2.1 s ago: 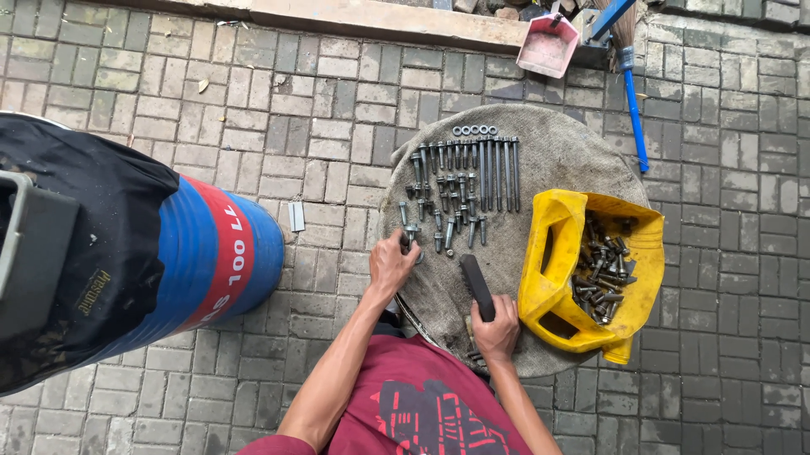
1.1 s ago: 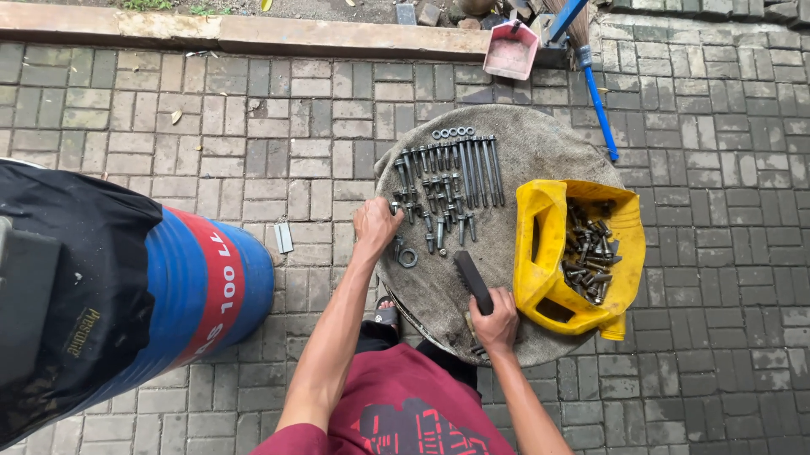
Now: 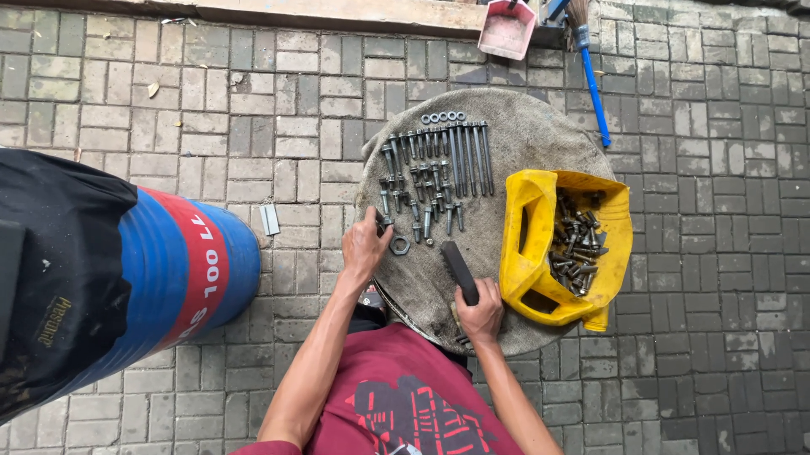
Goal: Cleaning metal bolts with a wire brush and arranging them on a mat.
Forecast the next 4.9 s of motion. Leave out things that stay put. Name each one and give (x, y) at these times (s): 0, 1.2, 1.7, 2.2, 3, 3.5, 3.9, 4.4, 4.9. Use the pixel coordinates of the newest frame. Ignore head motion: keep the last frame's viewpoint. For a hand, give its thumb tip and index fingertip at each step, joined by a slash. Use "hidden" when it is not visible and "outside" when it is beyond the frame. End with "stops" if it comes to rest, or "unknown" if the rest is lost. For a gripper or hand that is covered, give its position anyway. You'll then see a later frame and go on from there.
left hand: (388, 228)/(379, 222) (429, 236)/(411, 223) (410, 229)/(400, 227) (396, 225)/(384, 219) (410, 218)/(397, 204) (415, 225)/(408, 206) (399, 237)/(396, 218) (405, 235)/(401, 214) (427, 244)/(428, 208)

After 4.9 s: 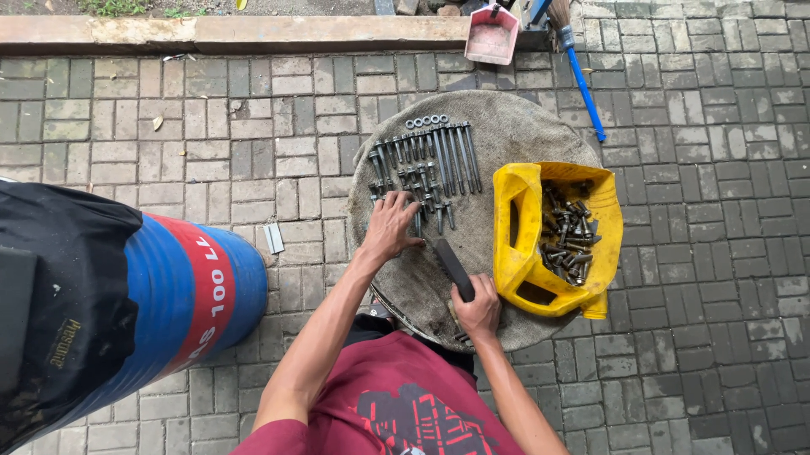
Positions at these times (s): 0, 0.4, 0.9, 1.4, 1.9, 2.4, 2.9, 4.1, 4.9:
thick silver bolt: (418, 222) (416, 223) (398, 216) (405, 221) stops
left hand: (418, 244)/(416, 208) (413, 242)/(414, 209) (398, 234)/(392, 203) (405, 240)/(402, 206) (419, 234)/(414, 201) (422, 226)/(415, 205) (416, 232)/(412, 210) (441, 239)/(442, 204) (428, 234)/(423, 201)

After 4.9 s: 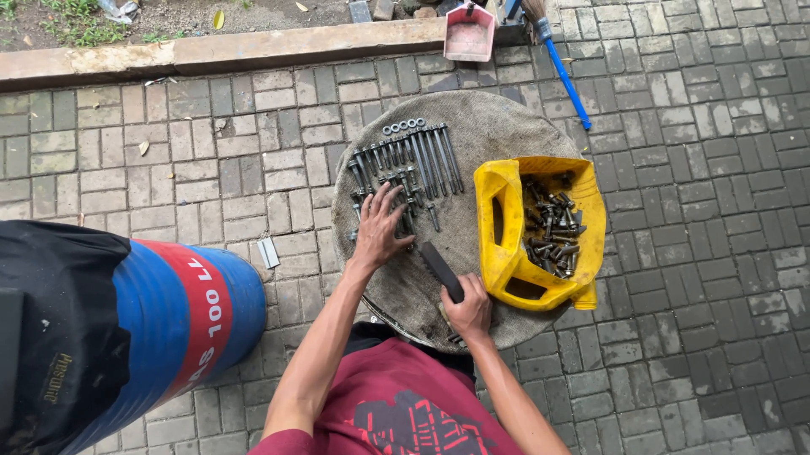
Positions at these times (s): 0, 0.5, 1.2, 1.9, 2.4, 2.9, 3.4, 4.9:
black wire brush: (442, 272) (440, 271) (441, 270) (439, 270) (442, 271) (439, 273) (444, 281) (456, 326)
left hand: (412, 239)/(405, 206) (412, 239)/(406, 204) (437, 235)/(431, 202) (429, 231)/(421, 195) (412, 241)/(410, 229) (404, 242)/(416, 233) (388, 272)/(395, 262) (532, 268)/(532, 264)
right hand: (445, 288)/(453, 283) (446, 288)/(454, 283) (446, 287)/(454, 284) (446, 287)/(453, 285) (445, 287)/(454, 283) (442, 290)/(448, 288) (447, 297)/(455, 292) (475, 341)/(470, 320)

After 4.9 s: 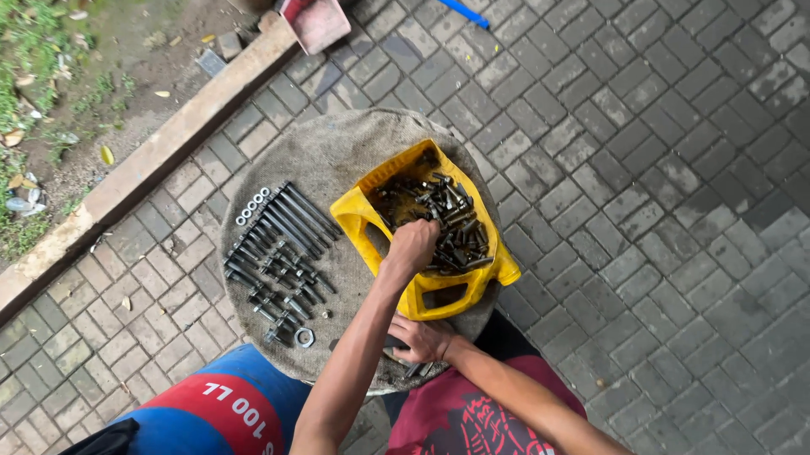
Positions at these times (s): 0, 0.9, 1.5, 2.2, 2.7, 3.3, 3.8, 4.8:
black wire brush: (368, 343) (348, 330) (348, 329) (350, 329) (383, 325) (444, 275) (394, 347) (395, 332)
dark hex-head bolt: hidden hidden (446, 191) (448, 205) (406, 289) (322, 422) (340, 387) (325, 418)
left hand: (428, 245)/(427, 240) (427, 242)/(447, 223) (448, 213)/(448, 194) (444, 208)/(455, 190) (385, 285)/(432, 284) (321, 443)/(346, 413) (341, 403)/(352, 389) (321, 437)/(336, 421)
right hand: (392, 347)/(380, 329) (375, 334)/(373, 321) (375, 336)/(376, 321) (379, 338)/(383, 325) (401, 325)/(388, 307) (423, 307)/(424, 301) (416, 385)/(414, 348) (412, 346)/(423, 355)

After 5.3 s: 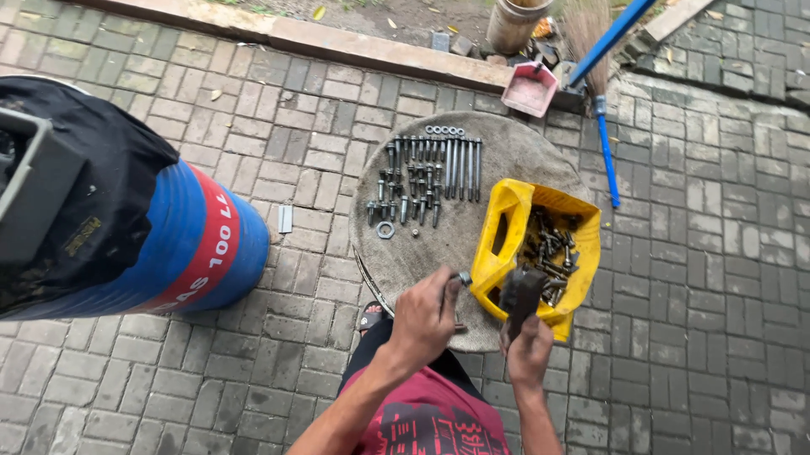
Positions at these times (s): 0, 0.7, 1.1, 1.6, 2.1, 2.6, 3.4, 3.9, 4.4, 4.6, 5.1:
black wire brush: (523, 301) (447, 284) (444, 260) (462, 275) (439, 281) (427, 284) (422, 294) (417, 296) (427, 291) (417, 286) (427, 293)
dark hex-head bolt: (461, 278) (412, 261) (408, 247) (406, 254) (404, 265) (365, 271) (377, 284) (377, 281) (362, 271) (380, 272) (396, 277)
left hand: (458, 284)/(453, 293) (406, 264)/(408, 283) (404, 248)/(410, 265) (402, 259)/(410, 272) (398, 267)/(400, 285) (358, 270)/(357, 293) (374, 285)/(374, 303) (372, 281)/(374, 299) (354, 271)/(356, 291) (375, 273)/(375, 290) (392, 279)/(387, 301)
right hand: (535, 316)/(510, 341) (455, 294)/(445, 317) (447, 286)/(444, 293) (468, 274)/(456, 284) (459, 286)/(444, 314) (443, 288)/(439, 315) (445, 291)/(427, 318) (437, 297)/(420, 325) (443, 300)/(431, 327) (438, 300)/(419, 314) (431, 292)/(426, 303)

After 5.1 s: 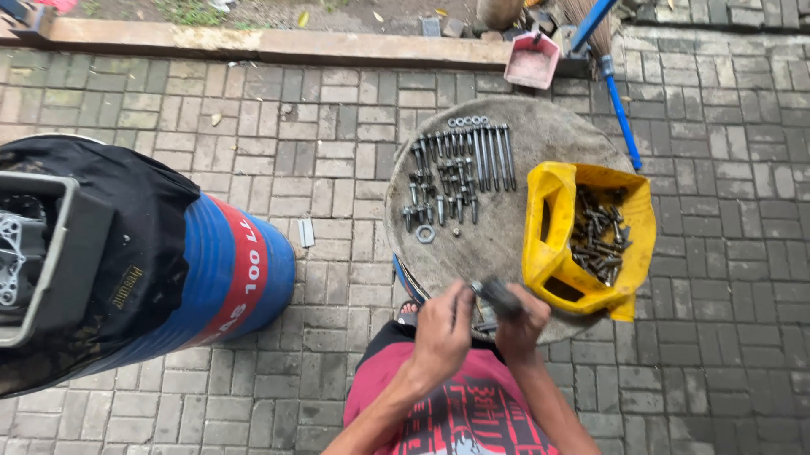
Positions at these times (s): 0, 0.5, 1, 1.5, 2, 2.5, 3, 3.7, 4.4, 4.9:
black wire brush: (501, 300) (484, 291) (491, 289) (516, 290) (509, 297) (509, 291) (514, 302) (491, 293) (492, 299) (502, 304)
dark hex-head bolt: (472, 288) (463, 289) (469, 299) (454, 303) (457, 291) (455, 283) (470, 287) (453, 285) (460, 288) (473, 290)
left hand: (470, 292)/(465, 315) (456, 292)/(455, 311) (462, 303)/(459, 318) (443, 303)/(444, 327) (447, 293)/(454, 316) (446, 287)/(450, 308) (461, 289)/(462, 311) (447, 286)/(448, 309) (457, 289)/(460, 301) (469, 298)/(473, 312)
right hand: (509, 299)/(499, 309) (499, 296)/(492, 305) (516, 294)/(507, 322) (545, 296)/(525, 327) (542, 306)/(515, 337) (544, 296)/(517, 326) (548, 306)/(514, 334) (513, 297)/(507, 325) (528, 307)/(498, 325) (538, 309)/(502, 327)

